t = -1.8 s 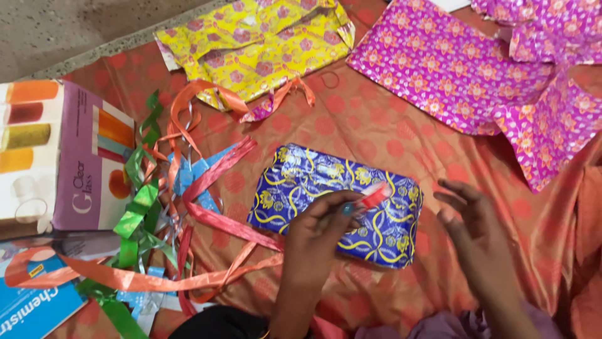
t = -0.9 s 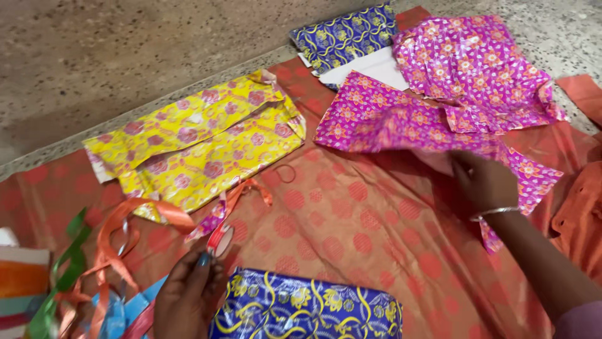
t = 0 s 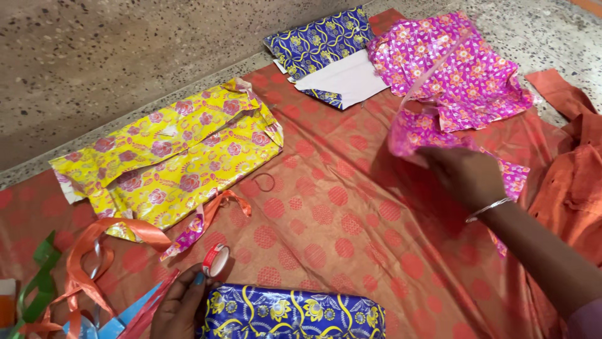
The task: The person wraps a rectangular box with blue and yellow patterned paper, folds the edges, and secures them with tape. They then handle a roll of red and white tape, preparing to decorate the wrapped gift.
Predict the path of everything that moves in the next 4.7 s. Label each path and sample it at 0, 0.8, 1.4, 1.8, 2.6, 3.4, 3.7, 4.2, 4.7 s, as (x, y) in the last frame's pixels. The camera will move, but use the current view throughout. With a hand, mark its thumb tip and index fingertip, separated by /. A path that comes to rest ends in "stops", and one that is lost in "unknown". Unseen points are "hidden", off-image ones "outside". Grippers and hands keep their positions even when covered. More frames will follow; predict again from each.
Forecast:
box wrapped in blue and yellow paper: (293, 316) (293, 316) (293, 316) (293, 316) (293, 316) (293, 316) (293, 316) (276, 318) (264, 322)
red and white tape roll: (216, 260) (186, 263) (163, 266) (146, 266) outside outside outside outside outside
pink floral wrapping paper sheet: (447, 146) (383, 150) stops
yellow floral wrapping paper: (171, 155) (164, 158) (132, 91) (147, 135) (151, 161) stops
bunch of colourful ribbons: (89, 287) (89, 287) (89, 287) (89, 287) (146, 294) (140, 300) (155, 244) (108, 290) (108, 290)
left hand: (199, 284)/(204, 268) (172, 288)/(176, 274) (151, 297)/(156, 280) (134, 299)/(140, 282) outside outside outside outside outside
right hand: (430, 162)/(422, 152) (236, 197)/(223, 174) (211, 122)/(214, 115) (199, 154)/(199, 145) outside (105, 284)/(84, 273) (124, 206)/(115, 196) outside/(262, 290) outside/(284, 317)

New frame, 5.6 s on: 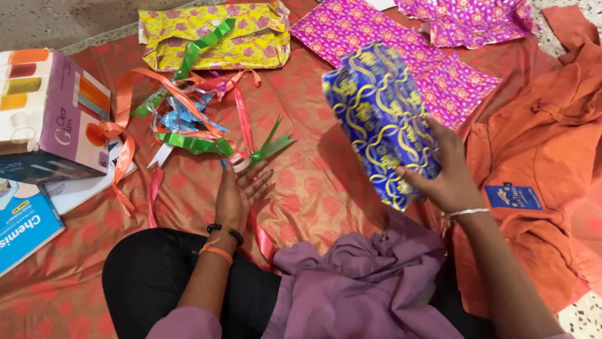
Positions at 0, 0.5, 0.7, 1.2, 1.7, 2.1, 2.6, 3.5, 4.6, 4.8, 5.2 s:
box wrapped in blue and yellow paper: (384, 124) (324, 174) (318, 172) (331, 170) (331, 170) (331, 170) (331, 170) (336, 173) stops
red and white tape roll: (239, 161) (229, 161) (236, 160) (240, 156) (242, 156) (245, 155) (246, 154) (287, 163) (337, 164) stops
shiny green ribbon: (218, 147) (218, 143) (214, 142) (216, 137) (217, 137) (220, 136) (220, 139) (224, 138) (230, 142) stops
left hand: (223, 162)/(249, 158) (212, 163)/(244, 156) (218, 163)/(241, 155) (224, 158)/(247, 153) (225, 156)/(250, 155) (228, 156)/(251, 154) (228, 157)/(254, 147) (294, 174)/(283, 150) (325, 158)/(322, 142) (323, 158)/(321, 145) (323, 167)/(328, 159)
right hand: (397, 175)/(430, 119) (339, 226)/(348, 168) (344, 220)/(361, 167) (379, 243)/(382, 221) (364, 274)/(355, 261) (396, 230)/(397, 213) (400, 232)/(407, 239) (324, 215)/(337, 159) (333, 171)/(334, 163) (339, 169)/(337, 162) (342, 167)/(340, 156)

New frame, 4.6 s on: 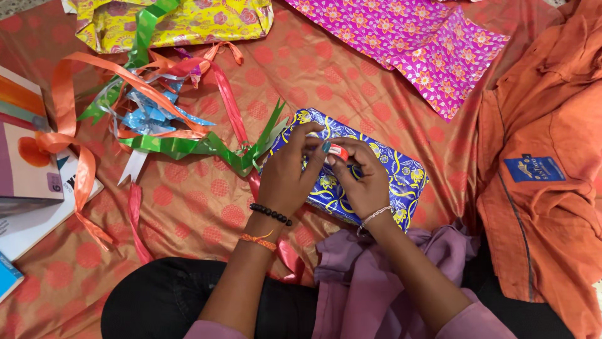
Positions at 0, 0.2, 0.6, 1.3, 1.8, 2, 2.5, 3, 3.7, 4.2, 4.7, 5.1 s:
red and white tape roll: (337, 153) (336, 153) (336, 155) (335, 155) (337, 153) (339, 153) (337, 151) (340, 155) (348, 158) (353, 189) (355, 190) (351, 202)
left hand: (324, 148)/(317, 128) (321, 147)/(315, 131) (319, 156)/(323, 147) (312, 157)/(318, 144) (316, 154)/(320, 136) (317, 154)/(323, 137) (318, 151)/(323, 134) (322, 153)/(328, 131) (311, 151)/(320, 139) (355, 194)/(354, 192) (375, 209)/(362, 195) (353, 206)/(353, 196)
right hand: (332, 161)/(332, 151) (338, 158)/(335, 149) (340, 154)/(336, 140) (342, 153)/(337, 143) (341, 151)/(334, 142) (341, 151)/(335, 141) (344, 147)/(340, 150) (341, 143)/(329, 146) (343, 168)/(338, 155) (364, 181)/(352, 165) (379, 192)/(371, 173) (387, 198)/(374, 187)

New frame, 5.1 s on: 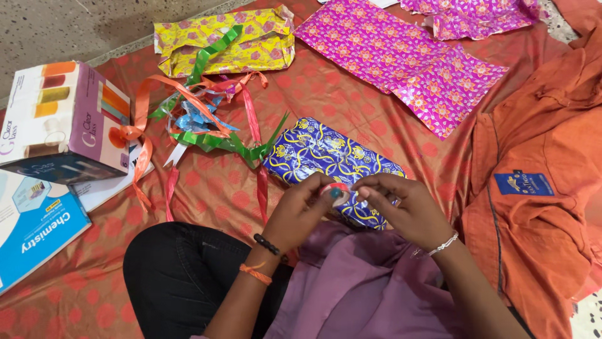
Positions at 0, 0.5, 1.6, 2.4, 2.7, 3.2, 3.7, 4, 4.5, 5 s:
red and white tape roll: (336, 194) (316, 194) (292, 182) (291, 180) (287, 178) (288, 178) (290, 180) (292, 182) (287, 191) (285, 190)
left hand: (335, 195)/(338, 190) (312, 178)/(326, 179) (297, 170)/(304, 175) (293, 166)/(298, 172) (289, 165)/(294, 170) (289, 165)/(293, 170) (293, 168)/(296, 173) (296, 172)/(298, 176) (279, 167)/(294, 187) (270, 168)/(291, 186)
right hand: (365, 193)/(358, 186) (331, 192)/(324, 177) (298, 191)/(304, 179) (302, 191)/(310, 181) (300, 188)/(303, 174) (300, 188)/(308, 181) (296, 195)/(302, 179) (300, 199)/(310, 191) (295, 209)/(297, 206) (289, 215)/(293, 210)

